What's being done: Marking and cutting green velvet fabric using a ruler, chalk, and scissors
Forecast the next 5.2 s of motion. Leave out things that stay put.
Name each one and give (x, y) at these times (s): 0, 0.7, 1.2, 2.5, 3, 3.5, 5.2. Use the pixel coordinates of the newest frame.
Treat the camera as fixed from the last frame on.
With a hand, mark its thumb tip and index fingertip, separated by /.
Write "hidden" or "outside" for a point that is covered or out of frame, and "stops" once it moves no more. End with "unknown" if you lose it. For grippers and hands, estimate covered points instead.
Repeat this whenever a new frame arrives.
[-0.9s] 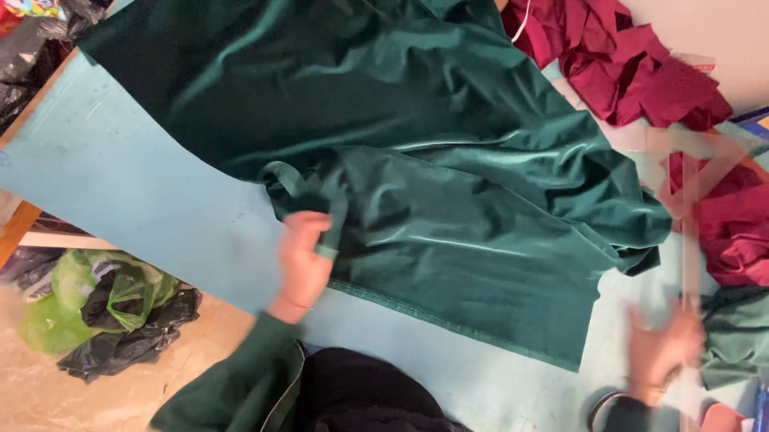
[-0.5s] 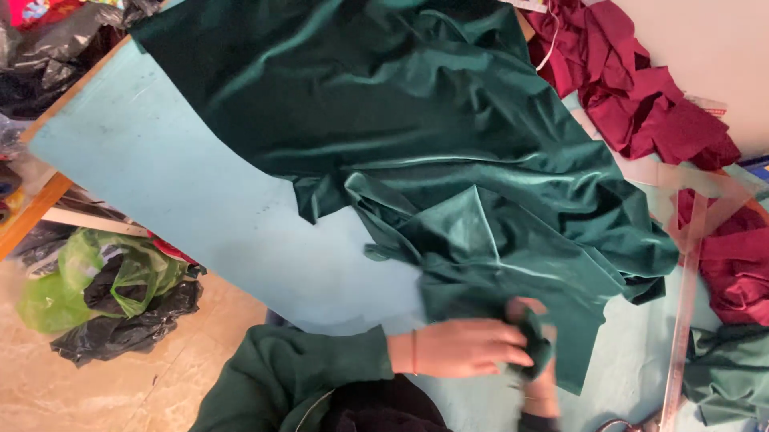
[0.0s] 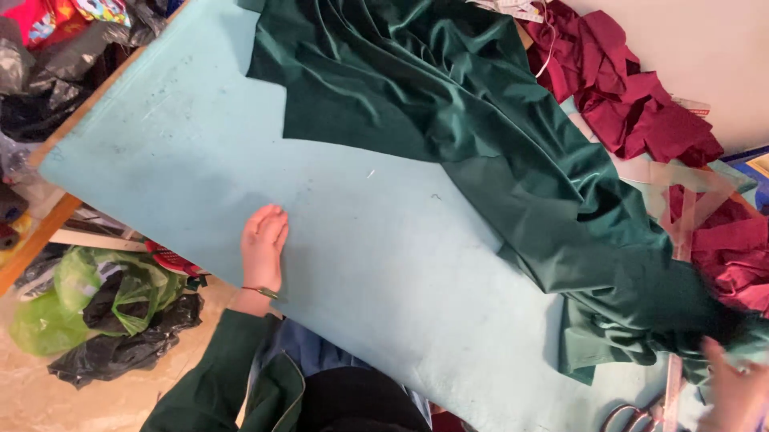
large green velvet fabric: (493, 156) (454, 120) (369, 124) hidden hidden (433, 120) (406, 190)
left hand: (284, 216)/(272, 207) (316, 105)/(315, 111) (52, 111)/(67, 104) unknown
right hand: (708, 335)/(759, 359) (402, 222)/(395, 207) (480, 227)/(459, 213) unknown

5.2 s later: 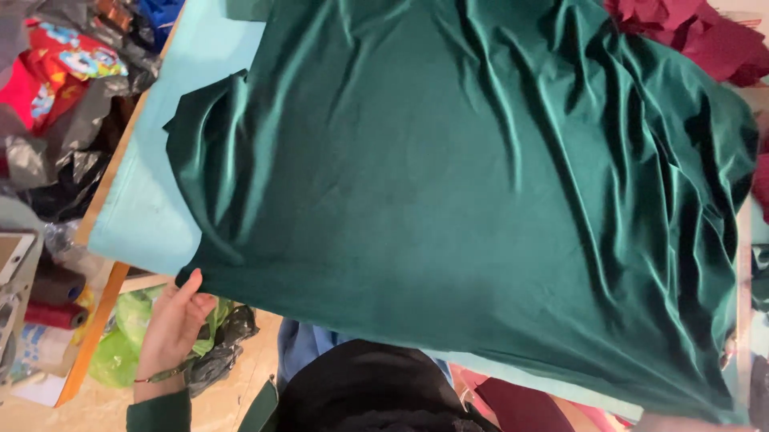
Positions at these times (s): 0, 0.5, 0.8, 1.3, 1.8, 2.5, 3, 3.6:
large green velvet fabric: (457, 192) (481, 109) (469, 92) (480, 95) (475, 82) (473, 77) (477, 105) (476, 90)
left hand: (200, 272)/(193, 272) (259, 54)/(262, 56) (285, 40)/(286, 45) (299, 17)/(290, 15) (244, 83)/(206, 69) outside (271, 125)/(238, 110) (139, 68)/(110, 42)
right hand: (737, 403)/(733, 394) outside/(751, 141) (739, 107)/(702, 132) (762, 113)/(752, 102) (631, 198)/(655, 194) (607, 219)/(601, 225) (628, 207)/(620, 211) (628, 207)/(624, 203)

